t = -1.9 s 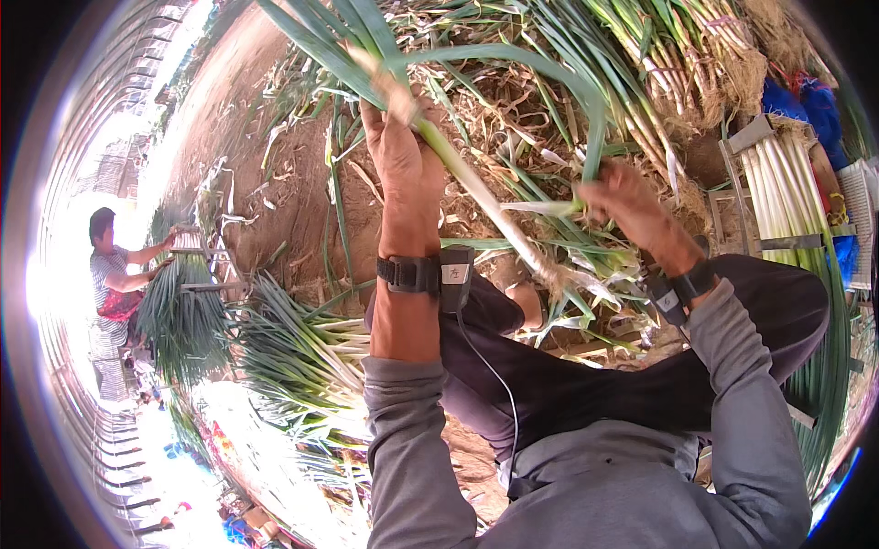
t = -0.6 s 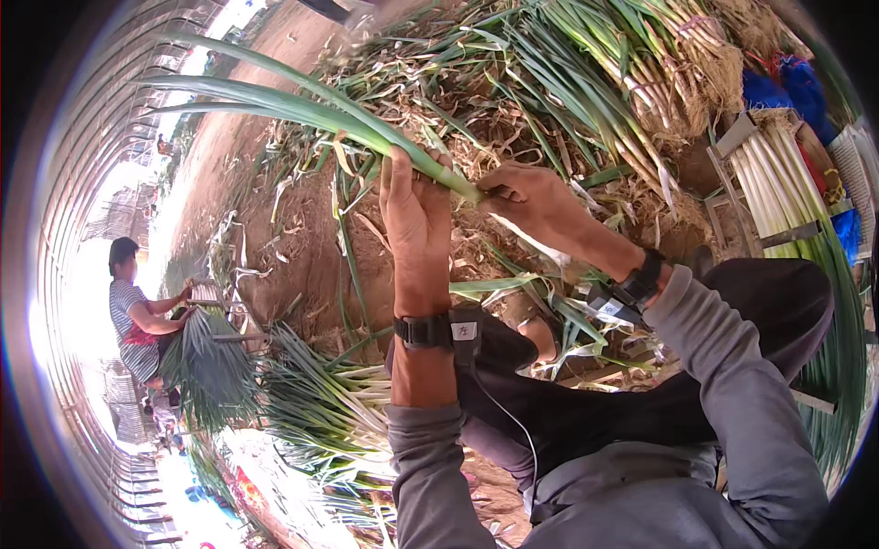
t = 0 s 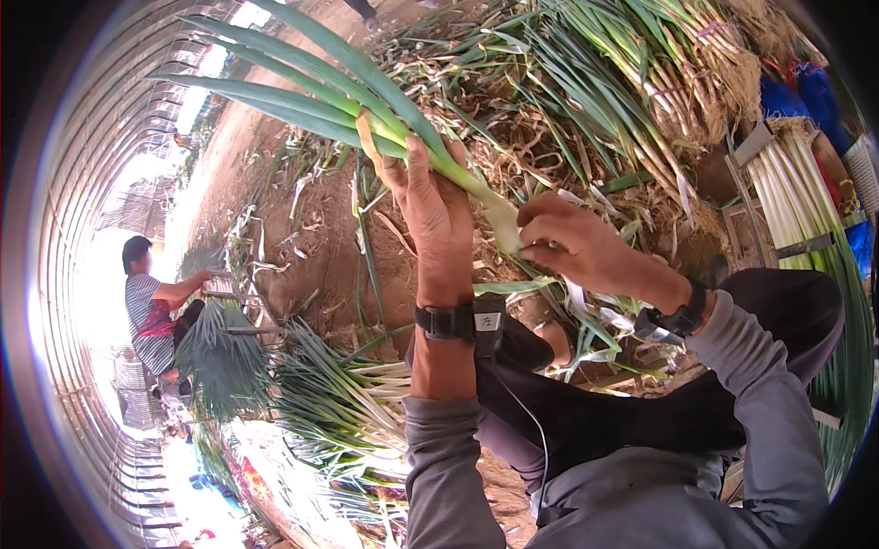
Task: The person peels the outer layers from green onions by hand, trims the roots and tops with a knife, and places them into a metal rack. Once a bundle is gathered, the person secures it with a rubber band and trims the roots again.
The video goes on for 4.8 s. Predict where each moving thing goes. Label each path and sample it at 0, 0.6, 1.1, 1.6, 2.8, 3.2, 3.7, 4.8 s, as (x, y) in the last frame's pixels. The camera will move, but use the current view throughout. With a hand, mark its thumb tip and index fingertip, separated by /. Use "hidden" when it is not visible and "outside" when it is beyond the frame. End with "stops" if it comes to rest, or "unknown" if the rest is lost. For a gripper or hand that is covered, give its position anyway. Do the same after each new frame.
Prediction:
long green onion: (446, 167) (425, 203) (404, 206) (383, 203) (447, 188) (504, 139) (427, 159) (455, 165)
left hand: (414, 141)/(383, 123) (377, 159)/(334, 150) (327, 177)/(303, 172) (296, 203)/(307, 186) (407, 161)/(417, 160) (496, 131)/(491, 113) (420, 152)/(404, 136) (451, 149)/(438, 126)
right hand: (525, 250)/(523, 238) (594, 278)/(597, 267) (597, 284)/(596, 272) (572, 259)/(562, 223) (675, 203)/(663, 198) (520, 109)/(513, 118) (618, 245)/(623, 232) (605, 248)/(612, 243)

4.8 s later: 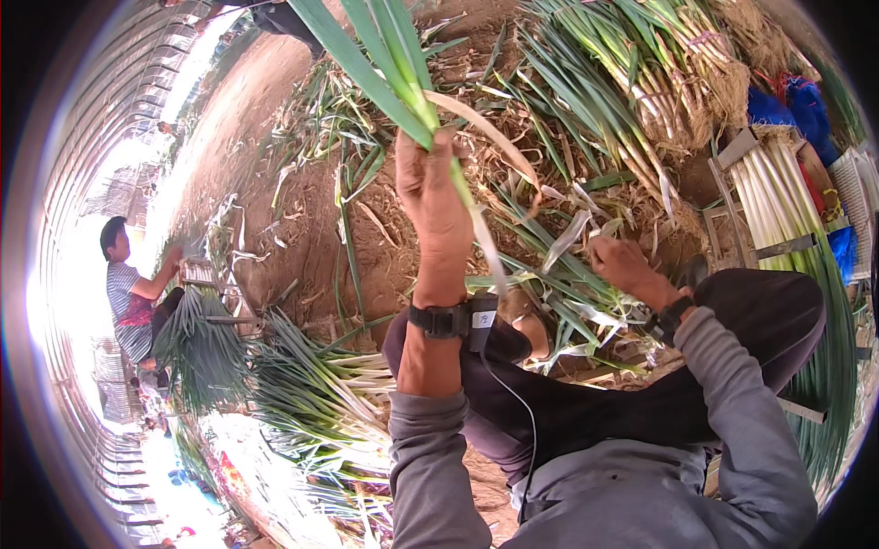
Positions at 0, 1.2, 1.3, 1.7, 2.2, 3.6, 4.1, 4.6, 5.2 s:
long green onion: (446, 154) (437, 166) (431, 166) (411, 178) (393, 179) (441, 172) (418, 180) (389, 198) (348, 251)
handful of onion leaves and peels: (563, 281) (563, 281) (563, 281) (563, 281) (563, 281) (563, 281) (563, 281) (563, 281) (576, 242)
left hand: (443, 137)/(431, 115) (415, 130)/(396, 113) (406, 133)/(387, 117) (374, 140)/(353, 128) (323, 162)/(340, 146) (390, 152)/(407, 139) (350, 154)/(393, 125) (304, 172)/(349, 133) (272, 234)/(296, 210)
right hand: (587, 246)/(594, 240) (536, 230)/(535, 223) (561, 217)/(558, 215) (575, 255)/(571, 241) (542, 247)/(533, 249) (490, 198)/(488, 183) (528, 164)/(516, 175) (613, 266)/(615, 259) (569, 308)/(584, 260)

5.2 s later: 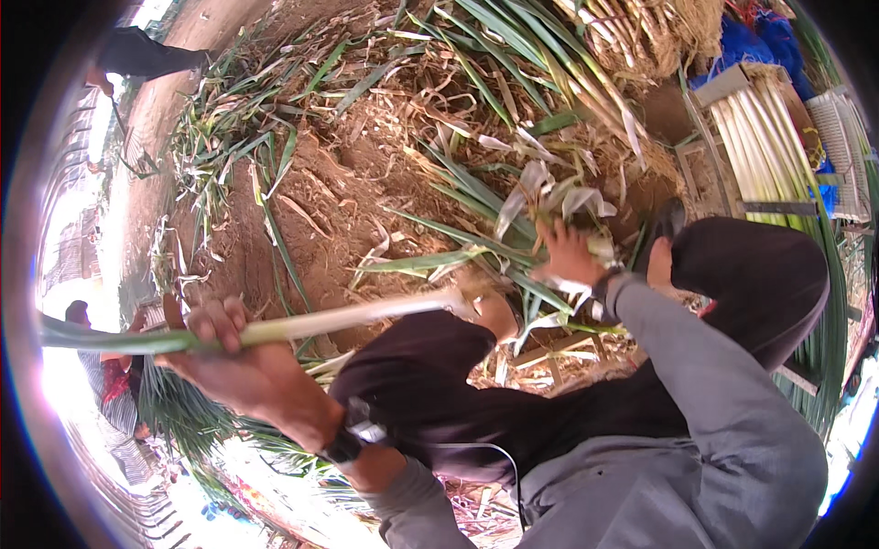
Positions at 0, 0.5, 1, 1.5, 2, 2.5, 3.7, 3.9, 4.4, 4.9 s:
long green onion: (247, 335) (234, 365) (244, 343) (262, 317) (264, 248) (271, 189) (269, 348) (266, 346) (263, 325) (282, 307)
handful of onion leaves and peels: (533, 231) (442, 200) (169, 106) hidden hidden hidden hidden hidden hidden hidden
clump of green and yellow onion leaves: (481, 69) (481, 69) (481, 69) (481, 69) (443, 63) (448, 70) (470, 195) (469, 192) (275, 73) hidden
left hand: (162, 356)/(173, 314) (185, 377)/(186, 320) (171, 369)/(180, 308) (166, 334)/(188, 271) (180, 237)/(215, 194) (203, 181)/(232, 157) (179, 338)/(194, 279) (181, 325)/(196, 269) (171, 308)/(199, 259) (195, 267)/(215, 234)
right hand: (531, 276)/(540, 218) (529, 250)/(532, 220) (321, 53)/(341, 57) (497, 101)/(534, 90) (465, 97)/(463, 81) (477, 95)/(476, 89) (496, 236)/(513, 195) (503, 236)/(505, 204) (271, 54)/(286, 25) (567, 157)/(547, 128)

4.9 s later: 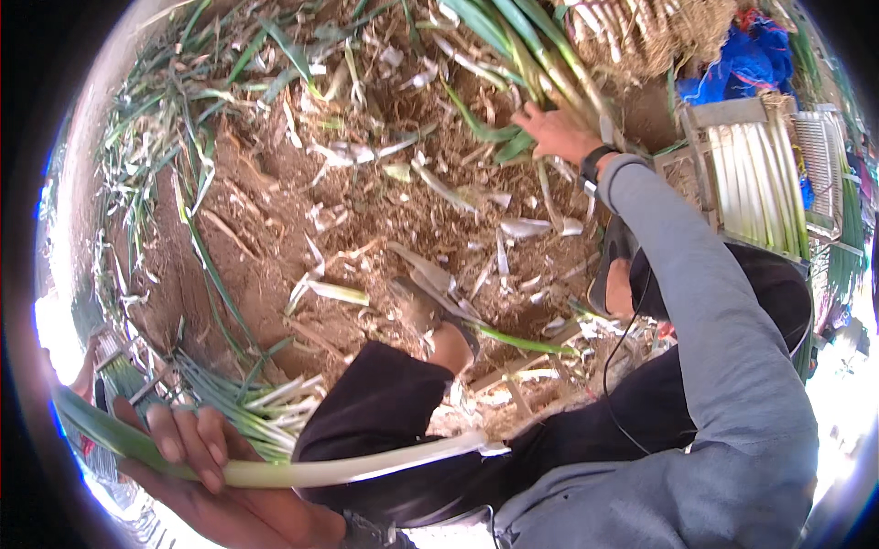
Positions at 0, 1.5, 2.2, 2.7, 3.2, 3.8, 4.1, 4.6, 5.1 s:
long green onion: (231, 474) (230, 489) (188, 406) (184, 420) (177, 321) hidden hidden (809, 261) (785, 235)
bent green onion leaf scraps: (505, 137) (348, 191) hidden hidden hidden hidden hidden hidden hidden
left hand: (134, 469)/(128, 401) (162, 488)/(151, 429) (136, 488)/(119, 440) (131, 437)/(119, 391) (156, 359)/(148, 341) (715, 269)/(674, 158) (630, 165)/(608, 153) (734, 161)/(715, 150) (758, 208)/(766, 194)
right hand: (532, 157)/(510, 122) (343, 199)/(334, 169) (466, 343)/(453, 318) (448, 340)/(430, 315) (553, 251)/(527, 213) unknown

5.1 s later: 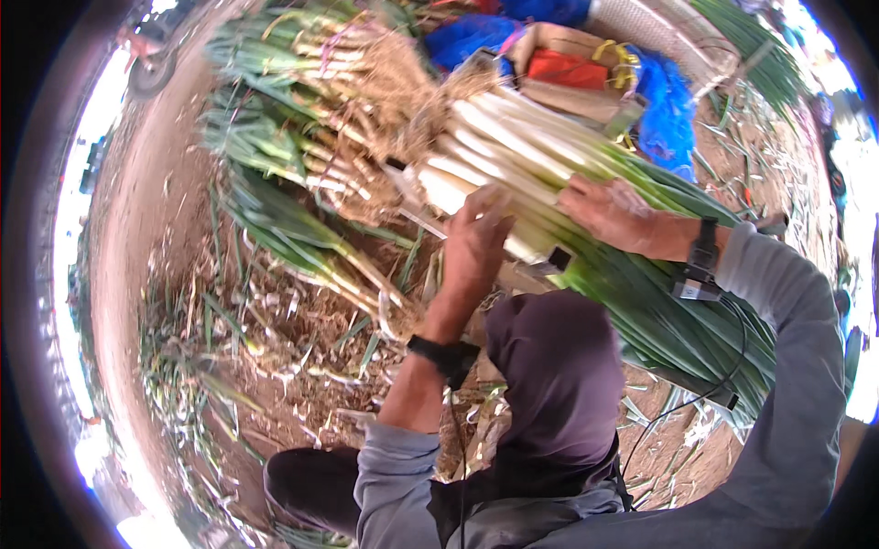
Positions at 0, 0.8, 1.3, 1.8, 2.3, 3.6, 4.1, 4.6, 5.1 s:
tied bundle of unpeeled green onions: (288, 148) (288, 148) (288, 148) (288, 148) (290, 157) (329, 252) (330, 260) (303, 288) (281, 324)
left hand: (512, 220)/(510, 196) (215, 414)/(220, 390) (257, 459)/(263, 458) (323, 431)/(326, 434) (324, 422)/(326, 422) (320, 371)/(323, 360) (372, 363)/(352, 331) (362, 380)/(364, 366) (327, 396)/(334, 389)
right hand: (582, 215)/(573, 205) (383, 292)/(382, 251) (341, 267)/(340, 267) (342, 180)/(323, 179) (336, 177)/(335, 170) (353, 249)/(364, 228) (316, 238)/(334, 234) (297, 321)/(295, 290) (275, 338)/(272, 322)

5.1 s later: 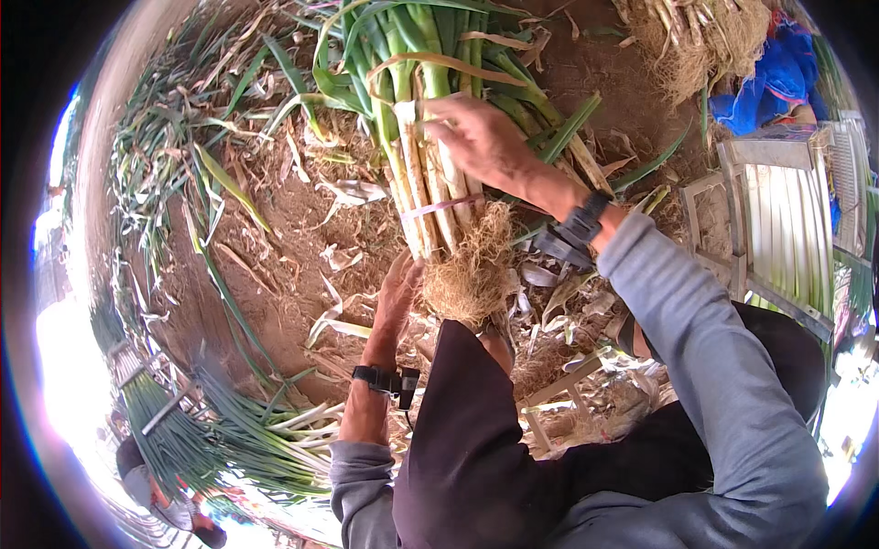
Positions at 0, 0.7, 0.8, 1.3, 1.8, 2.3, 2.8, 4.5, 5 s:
tied bundle of unpeeled green onions: (419, 117) (440, 89) (466, 96) stops
long knife with red handle: hidden hidden hidden hidden (718, 343) (717, 376) (712, 422) (532, 196) (666, 186)
left hand: (423, 257)/(420, 245) (483, 260)/(486, 243) (479, 247)/(479, 233) (442, 241)/(439, 227) (423, 244)/(420, 228) (485, 204)/(475, 173) (479, 206)/(465, 180) (491, 201)/(489, 204) (423, 227)/(422, 223)
right hand: (438, 133)/(436, 106) (507, 213)/(512, 166) (554, 262)/(540, 224) (703, 263)/(693, 254) (691, 339)/(701, 331) (716, 366)/(708, 374) (716, 457)/(707, 452) (606, 266)/(608, 249) (677, 290)/(679, 278)

